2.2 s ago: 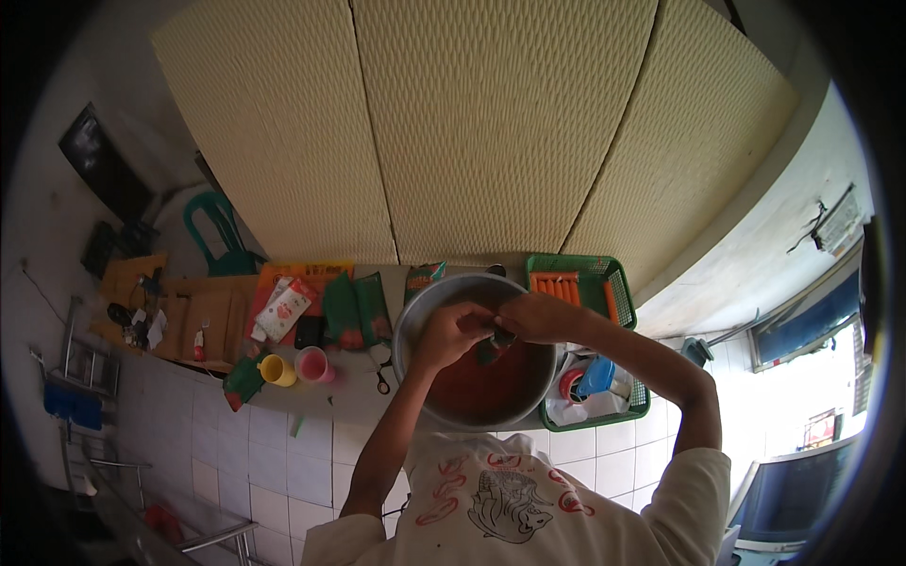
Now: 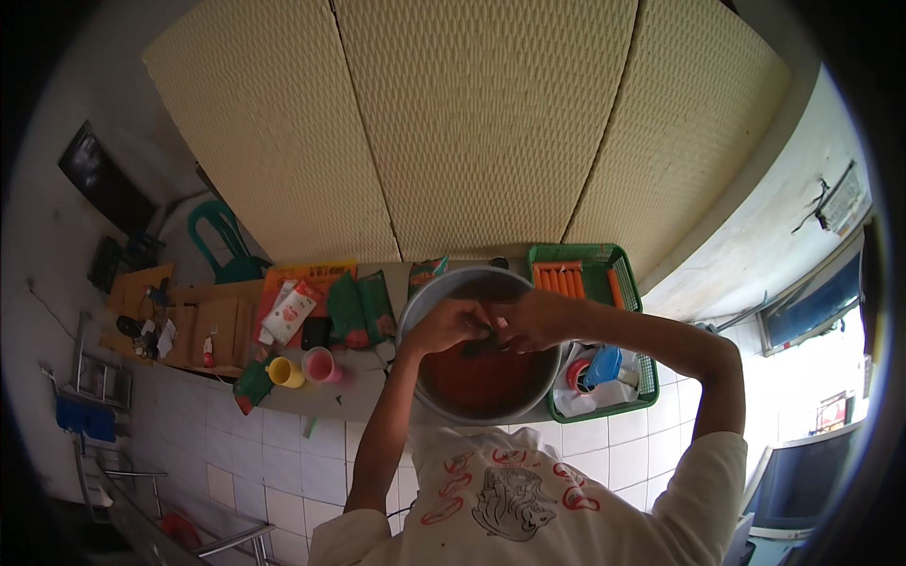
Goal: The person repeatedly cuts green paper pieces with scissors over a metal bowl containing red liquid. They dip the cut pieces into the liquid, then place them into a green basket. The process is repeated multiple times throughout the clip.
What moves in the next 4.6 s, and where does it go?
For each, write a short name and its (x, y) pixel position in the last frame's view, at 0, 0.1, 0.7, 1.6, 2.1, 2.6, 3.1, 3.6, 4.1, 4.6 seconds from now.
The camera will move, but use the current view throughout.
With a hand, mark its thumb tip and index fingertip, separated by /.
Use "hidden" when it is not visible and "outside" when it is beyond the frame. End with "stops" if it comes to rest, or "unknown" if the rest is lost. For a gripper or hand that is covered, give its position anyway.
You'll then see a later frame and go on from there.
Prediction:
green sauce pouch: (481, 344) (482, 344) (483, 339) (481, 345) (483, 341) (483, 341) (467, 326) (504, 339) (499, 353) (489, 351)
left hand: (487, 335)/(489, 327) (487, 339)/(489, 330) (484, 323)/(483, 319) (489, 326)/(487, 318) (484, 327)/(482, 322) (484, 329)/(480, 321) (481, 333)/(512, 353) (496, 335)/(518, 322) (479, 341)/(500, 330) (493, 342)/(516, 334)
right hand: (518, 351)/(506, 339) (522, 353)/(508, 343) (509, 337)/(500, 322) (500, 333)/(507, 322) (504, 334)/(510, 317) (489, 335)/(505, 328) (486, 315)/(495, 323) (505, 346)/(511, 353) (508, 357)/(509, 376) (505, 356)/(507, 369)

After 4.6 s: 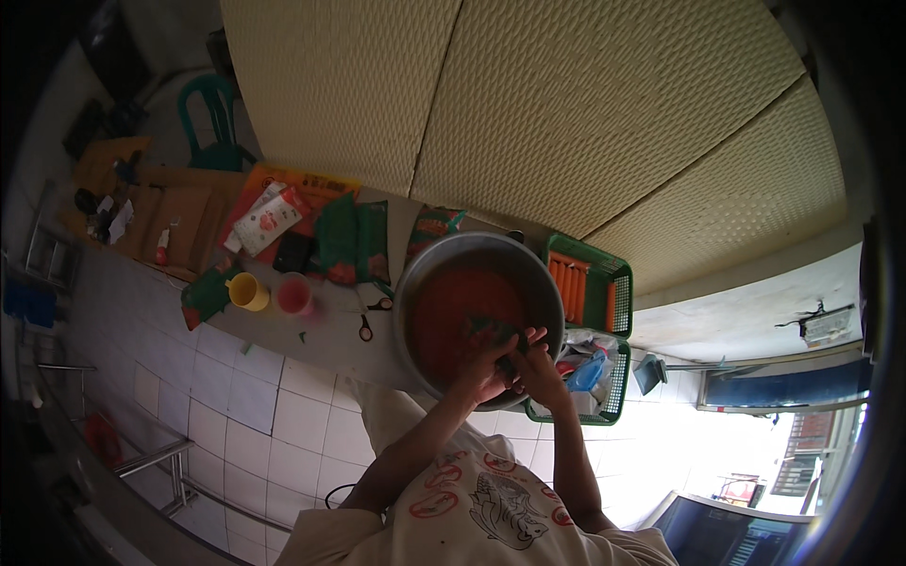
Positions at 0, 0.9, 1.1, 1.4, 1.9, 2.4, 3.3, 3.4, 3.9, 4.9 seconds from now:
green sauce pouch: (498, 341) (514, 368) (512, 368) (515, 372) (511, 376) (513, 370) (514, 368) (512, 369) (502, 360) (492, 354)
left hand: (508, 335)/(533, 333) (517, 344)/(530, 349) (516, 346)/(525, 348) (514, 345)/(525, 346) (504, 338)/(512, 335) (495, 330)/(504, 327) (497, 336)/(503, 335) (502, 335)/(511, 336) (501, 333)/(506, 329) (495, 351)/(497, 352)
right hand: (513, 352)/(508, 364) (521, 394)/(525, 402) (520, 401)/(524, 409) (521, 402)/(526, 412) (520, 412)/(525, 420) (534, 402)/(528, 412) (526, 399)/(523, 378) (524, 402)/(520, 375) (529, 391)/(513, 383) (505, 397)/(510, 398)

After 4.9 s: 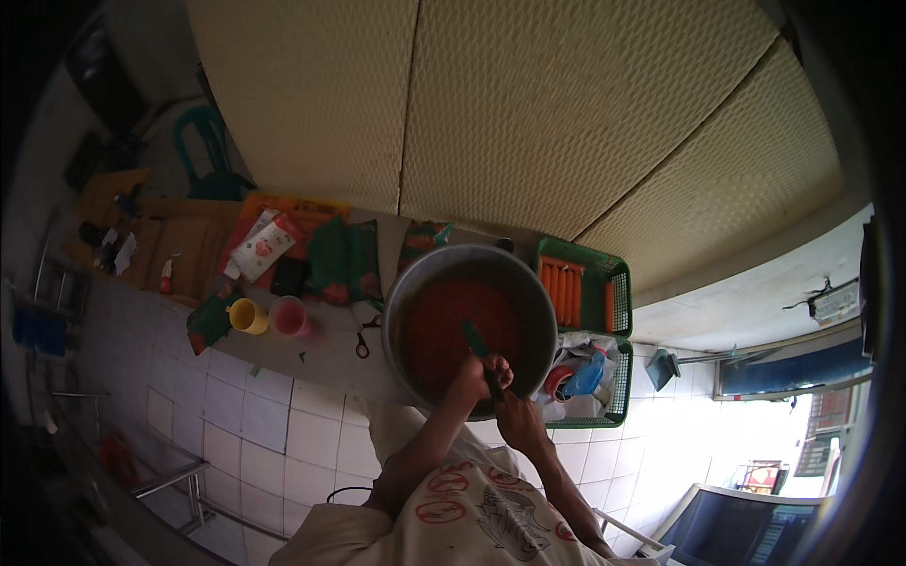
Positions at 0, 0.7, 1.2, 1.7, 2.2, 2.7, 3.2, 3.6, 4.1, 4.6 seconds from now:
green sauce pouch: (486, 364) (494, 389) (485, 378) (486, 369) (494, 377) (497, 376) (493, 374) (498, 382) (515, 382) (212, 342)
left hand: (489, 360)/(491, 361) (488, 350)/(484, 358) (483, 358)/(489, 356) (490, 356)/(492, 347) (498, 354)/(506, 344) (503, 367)/(506, 373) (498, 366)/(493, 373) (508, 371)/(511, 380) (311, 464)/(339, 469) unknown
right hand: (499, 405)/(505, 406) (506, 438)/(508, 440) (502, 417)/(502, 415) (485, 336)/(478, 343) (499, 330)/(488, 331) (502, 321)/(498, 326) (498, 324)/(495, 324) (494, 329)/(491, 334) (498, 329)/(499, 316) (232, 305)/(232, 292)

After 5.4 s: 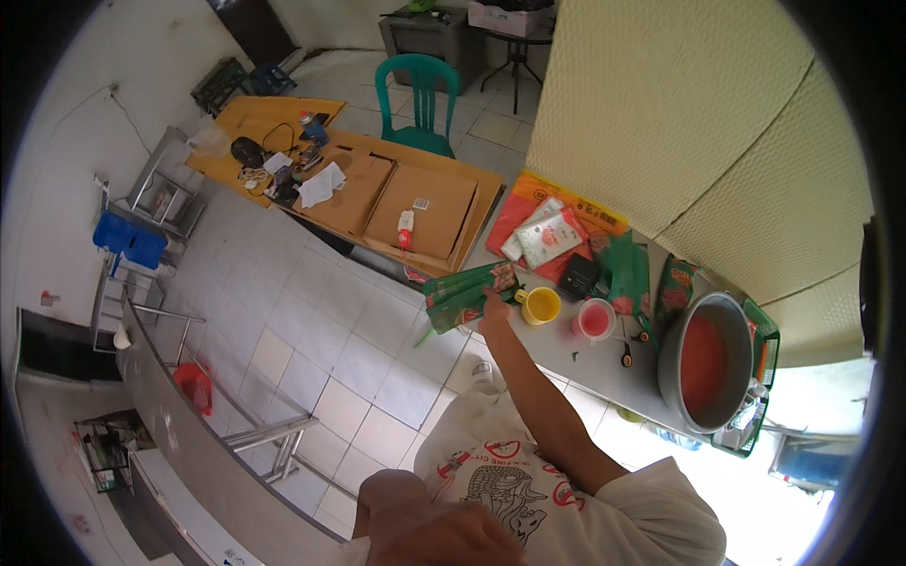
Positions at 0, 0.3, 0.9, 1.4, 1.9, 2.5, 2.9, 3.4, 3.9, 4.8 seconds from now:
green sauce pouch: (623, 272) (623, 272) (623, 272) (623, 272) (619, 267) (680, 306) (637, 391) (631, 375) stops
left hand: outside outside (488, 355)/(487, 356) (506, 355)/(503, 357) (554, 378)/(549, 378) (658, 344)/(660, 318) (618, 402)/(632, 389) (617, 378)/(627, 371) (624, 371)/(626, 367) (627, 379)/(632, 372)
right hand: (485, 286)/(486, 292) (483, 304)/(500, 312) (535, 323)/(548, 278) (616, 296)/(634, 284) (630, 275)/(626, 288) (703, 281)/(698, 310) (671, 372)/(661, 388) (650, 383)/(641, 392) (662, 370)/(665, 376) (638, 390)/(640, 386)

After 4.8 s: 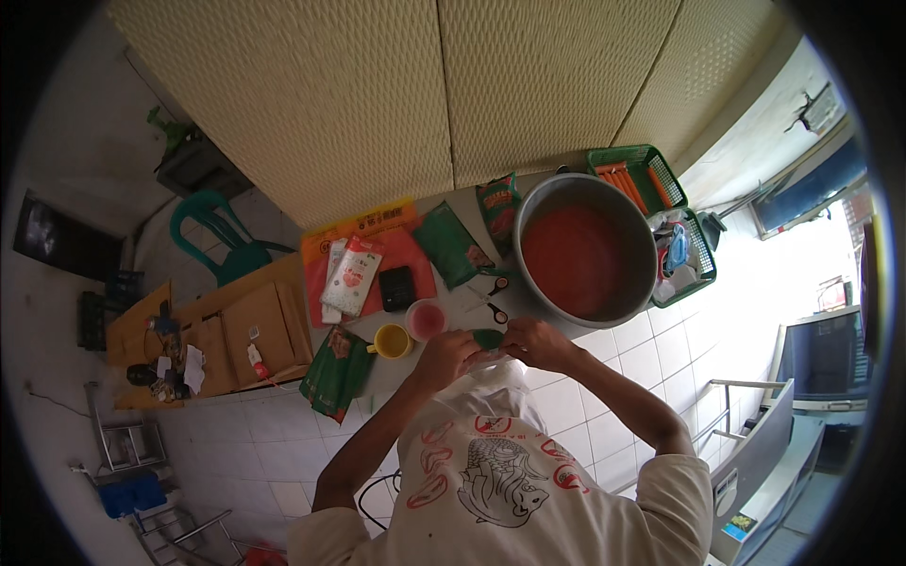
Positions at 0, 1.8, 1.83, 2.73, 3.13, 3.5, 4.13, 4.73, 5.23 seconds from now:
black-handled scissors: (491, 300) (491, 302) (490, 301) (548, 369) (548, 358) (549, 356) (542, 351) (535, 349) (534, 350)
right hand: (508, 352)/(507, 346) (507, 334)/(512, 331) (503, 328)/(506, 322) (554, 386)/(563, 370) (559, 382)/(567, 351) (560, 383)/(562, 347) (553, 374)/(555, 343) (552, 369)/(555, 348) (544, 368)/(547, 341)

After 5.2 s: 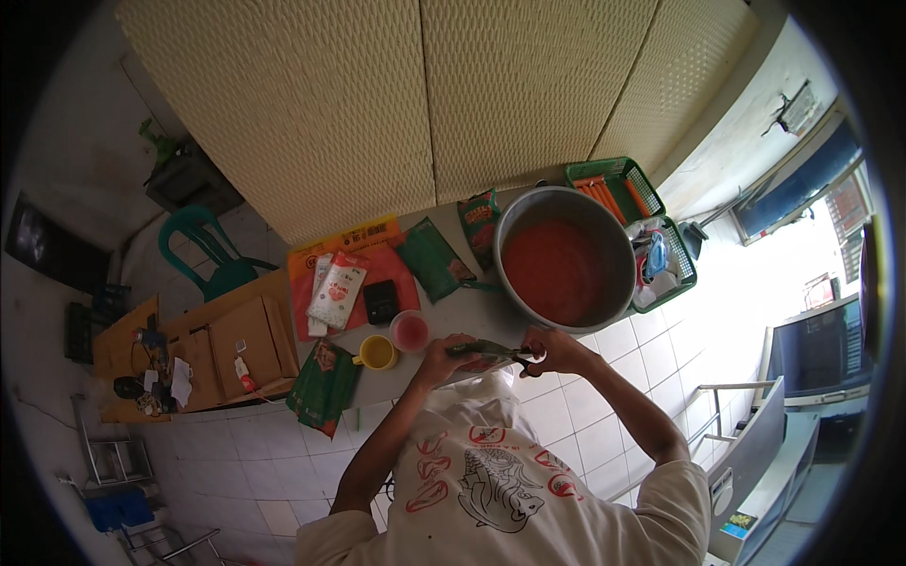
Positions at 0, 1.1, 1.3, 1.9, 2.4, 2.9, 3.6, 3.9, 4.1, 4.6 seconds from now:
green sauce pouch: (481, 355) (481, 352) (485, 353) (496, 357) (489, 360) (490, 363) (489, 364) (509, 363) (541, 314) (575, 280)
black-handled scissors: (517, 357) (503, 350) (498, 349) (478, 341) (462, 305) (464, 310) stops
thin green pouch strip: hidden hidden hidden (467, 328) (449, 293) (460, 298) (477, 306) (477, 306) hidden hidden
left hand: (476, 357)/(477, 344) (485, 358)/(485, 348) (489, 360)/(490, 350) (491, 365)/(493, 355) (485, 372)/(488, 359) (484, 374)/(487, 360) (486, 377)/(489, 368) (506, 367)/(509, 356) (542, 319)/(541, 284) (568, 260)/(568, 265)
right hand: (527, 374)/(530, 348) (514, 369)/(504, 325) (512, 364)/(498, 320) (487, 353)/(469, 315) (460, 315)/(456, 272) (470, 330)/(469, 324) (482, 386)/(502, 342) (482, 380)/(492, 351) (524, 361)/(529, 336) (587, 285)/(579, 279)

